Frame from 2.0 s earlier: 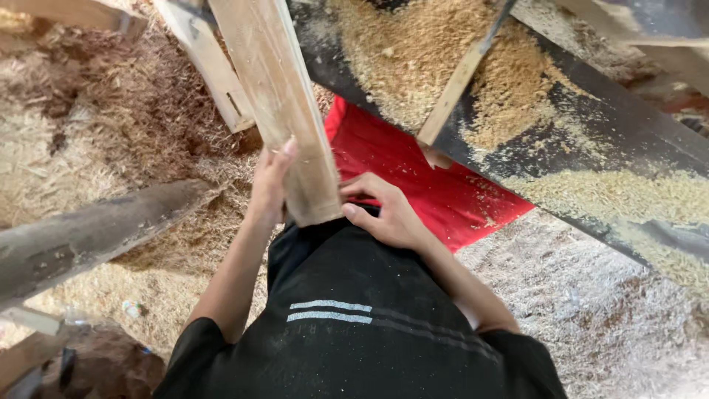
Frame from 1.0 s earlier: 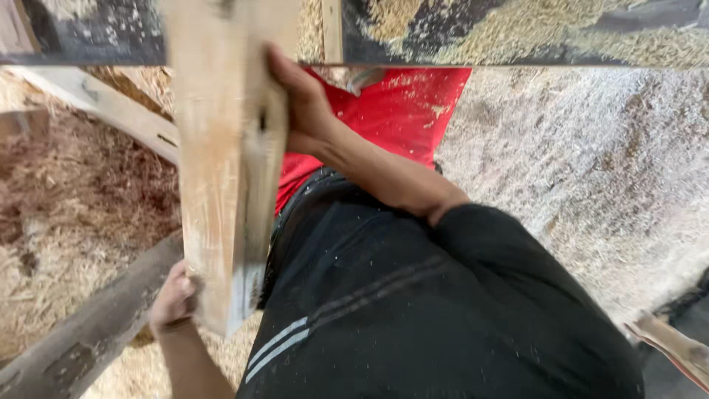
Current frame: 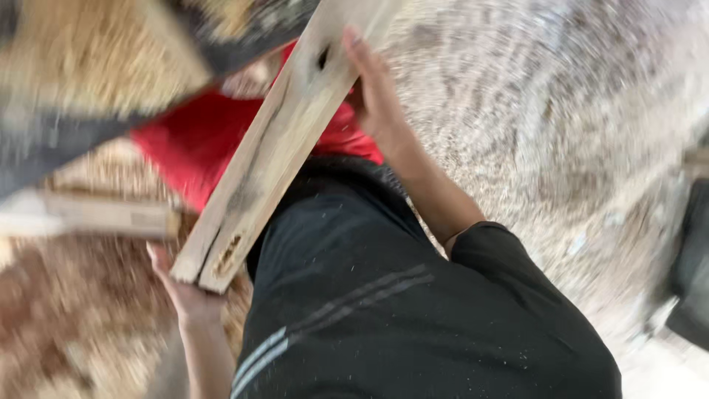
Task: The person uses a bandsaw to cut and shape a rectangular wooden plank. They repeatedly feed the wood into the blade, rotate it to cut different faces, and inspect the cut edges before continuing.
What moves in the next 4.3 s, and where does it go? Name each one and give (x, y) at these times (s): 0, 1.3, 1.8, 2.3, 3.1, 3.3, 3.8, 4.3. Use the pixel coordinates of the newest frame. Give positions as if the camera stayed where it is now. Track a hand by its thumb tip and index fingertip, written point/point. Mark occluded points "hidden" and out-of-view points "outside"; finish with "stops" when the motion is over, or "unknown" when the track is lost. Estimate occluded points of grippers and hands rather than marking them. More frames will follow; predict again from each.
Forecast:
rectangular wooden plank with mortise slot: (301, 105) (254, 17) outside outside outside outside outside outside
left hand: (144, 259)/(169, 228) (43, 182)/(41, 133) unknown
right hand: (361, 53)/(338, 47) (322, 54)/(306, 55) (389, 80)/(376, 73) (254, 36)/(260, 12) outside outside outside outside

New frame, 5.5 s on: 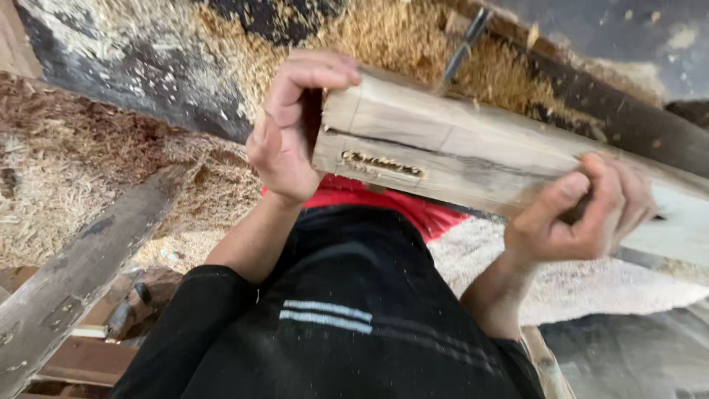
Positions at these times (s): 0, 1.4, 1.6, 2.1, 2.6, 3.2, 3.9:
rectangular wooden plank with mortise slot: (521, 166) (530, 139) (512, 163) (526, 154) (546, 145) (523, 170) (545, 149)
left hand: (255, 117)/(338, 88) (253, 128)/(357, 99) (266, 148)/(349, 114) (266, 169)/(355, 139) (245, 152)/(357, 110) (283, 172)/(366, 141) (273, 142)/(377, 109)
right hand: (580, 172)/(583, 153) (600, 185)/(608, 172) (584, 181)/(589, 170) (596, 193)/(597, 184) (605, 189)/(606, 178) (596, 202)/(599, 193) (620, 194)/(624, 179)

